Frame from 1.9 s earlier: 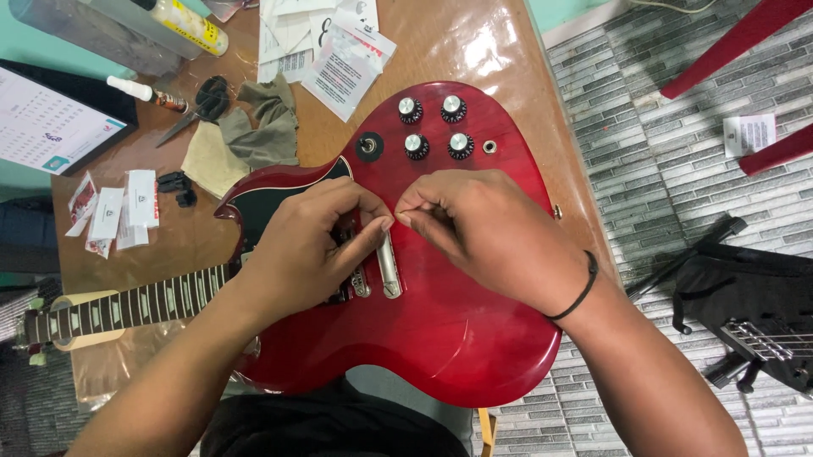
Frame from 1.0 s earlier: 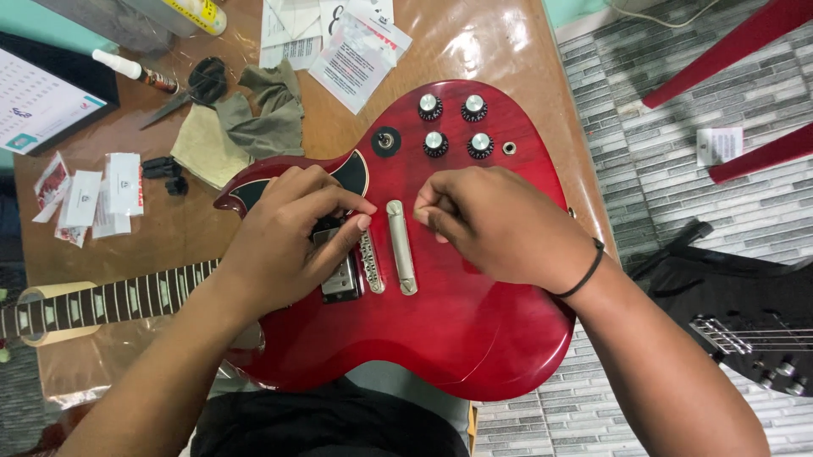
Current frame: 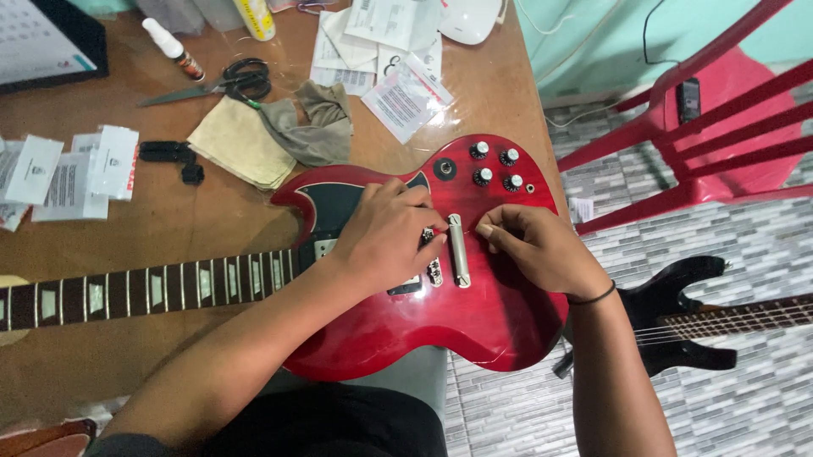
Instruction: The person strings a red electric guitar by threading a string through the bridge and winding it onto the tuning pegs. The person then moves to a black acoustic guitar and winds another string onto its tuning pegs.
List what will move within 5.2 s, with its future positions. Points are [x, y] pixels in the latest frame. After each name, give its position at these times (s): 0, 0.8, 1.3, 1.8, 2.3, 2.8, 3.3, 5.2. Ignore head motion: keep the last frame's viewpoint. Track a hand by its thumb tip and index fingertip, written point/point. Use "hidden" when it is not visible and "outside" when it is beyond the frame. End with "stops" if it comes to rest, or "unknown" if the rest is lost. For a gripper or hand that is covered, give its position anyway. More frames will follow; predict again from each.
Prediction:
thin metal guitar string: [465, 230] [464, 227] [461, 227] [460, 226] [461, 225] [459, 226] [459, 227] [110, 270]
right hand: [487, 232]/[481, 237] [479, 227]/[473, 231] [474, 232]/[468, 235] [472, 232]/[466, 239] [466, 233]/[465, 237] [470, 240]/[463, 234] [469, 236]/[464, 230] [428, 172]/[427, 169]

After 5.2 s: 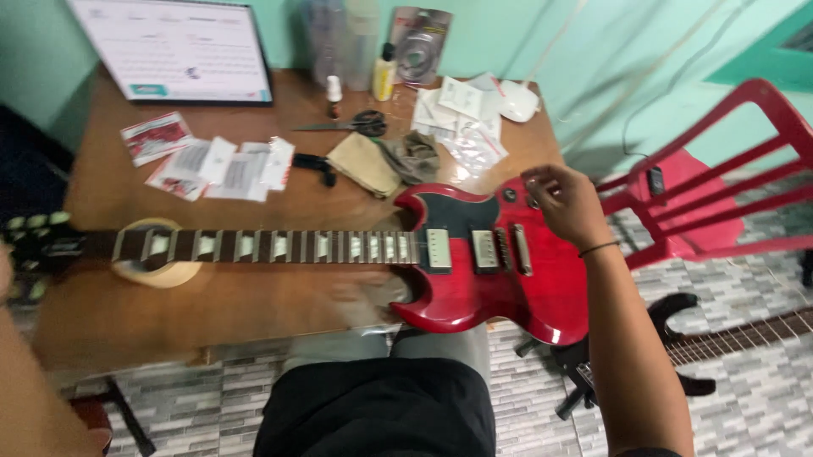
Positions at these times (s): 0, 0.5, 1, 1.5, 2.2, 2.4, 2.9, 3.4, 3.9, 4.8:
thin metal guitar string: [286, 236] [174, 246] [46, 229] [5, 235] [19, 228] [16, 228] [34, 223] [47, 223] stops
right hand: [527, 186]/[524, 185] [225, 245]/[227, 249] [73, 216]/[78, 232] [12, 232]/[23, 236] [52, 216]/[65, 223] [46, 212]/[66, 219] [31, 216]/[51, 223] [58, 215]/[69, 221] [60, 218]/[72, 224] [52, 220]/[68, 226]

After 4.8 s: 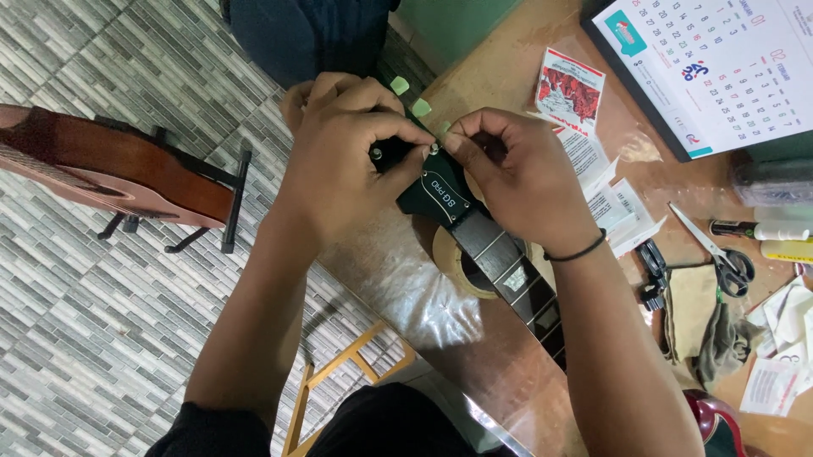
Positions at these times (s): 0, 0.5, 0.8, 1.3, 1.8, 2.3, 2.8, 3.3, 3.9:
thin metal guitar string: [438, 141] [442, 140] [437, 141] [433, 145] [440, 151] [427, 167] [410, 171] [402, 174] [407, 182]
left hand: [429, 150]/[430, 141] [432, 142]/[424, 138] [437, 153]/[424, 138] [427, 147]/[420, 151] [436, 143]/[427, 141] [422, 168]/[420, 165] [403, 162]/[402, 172] [387, 150]/[394, 168] [407, 185]/[413, 198]
right hand: [448, 138]/[451, 155] [454, 137]/[456, 150] [446, 134]/[448, 145] [442, 150]/[443, 156] [444, 160]/[446, 170] [434, 169]/[437, 174] [424, 183]/[417, 179] [413, 192]/[424, 197] [410, 196]/[407, 167]

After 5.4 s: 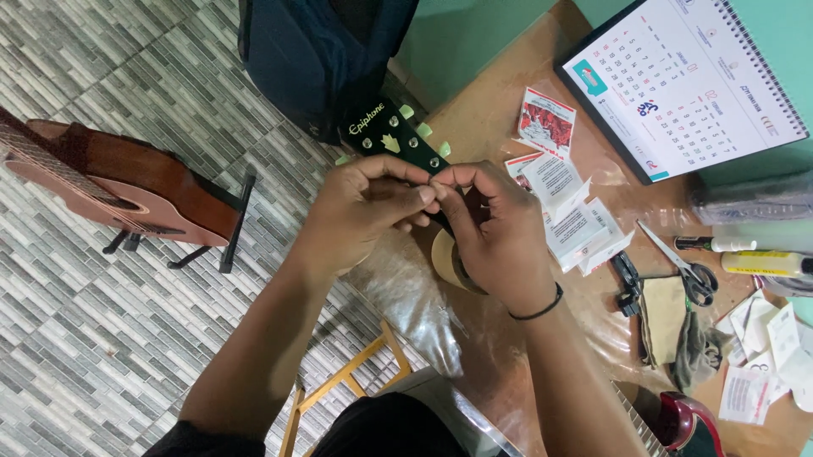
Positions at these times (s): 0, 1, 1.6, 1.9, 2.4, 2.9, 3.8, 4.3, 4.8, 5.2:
thin metal guitar string: [432, 185] [436, 184] [439, 179] [442, 178] [447, 172] stops
left hand: [432, 197]/[429, 181] [422, 158]/[416, 172] [396, 159]/[399, 180] [412, 153]/[402, 177] [424, 155]/[423, 169] [428, 148]/[420, 161] [430, 155]/[425, 162] stops
right hand: [442, 184]/[435, 184] [449, 188]/[450, 184] [447, 188]/[451, 183] [454, 190]/[453, 186] [458, 186]/[458, 186] [470, 180]/[481, 173] [469, 180]/[488, 167] stops

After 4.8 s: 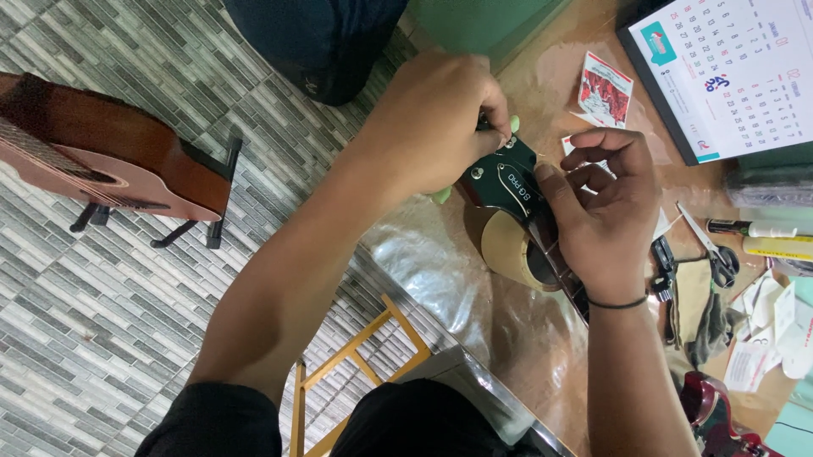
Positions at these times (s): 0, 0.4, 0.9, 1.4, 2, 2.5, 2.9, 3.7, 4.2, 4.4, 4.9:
thin metal guitar string: [526, 154] [526, 155] [525, 153] [524, 142] [518, 142] [531, 137] [535, 136] [536, 139] [532, 137] [527, 141] [531, 149]
left hand: [504, 136]/[497, 139] [503, 137]/[498, 137] [509, 140]/[504, 135] [515, 146]/[511, 139] [524, 145]/[512, 143] [532, 148]/[520, 138] [518, 140]/[506, 139] [535, 134]/[526, 132] [545, 134]/[542, 132] [526, 150]/[522, 141] [537, 158]/[512, 142]
right hand: [545, 165]/[579, 147] [543, 167]/[579, 148] [541, 163]/[554, 148] [536, 146]/[529, 147] [523, 149]/[524, 140] [538, 141]/[536, 136] [555, 138]/[546, 131] [529, 161]/[522, 142] [527, 148]/[517, 140] [532, 142]/[520, 139] [544, 150]/[534, 145]

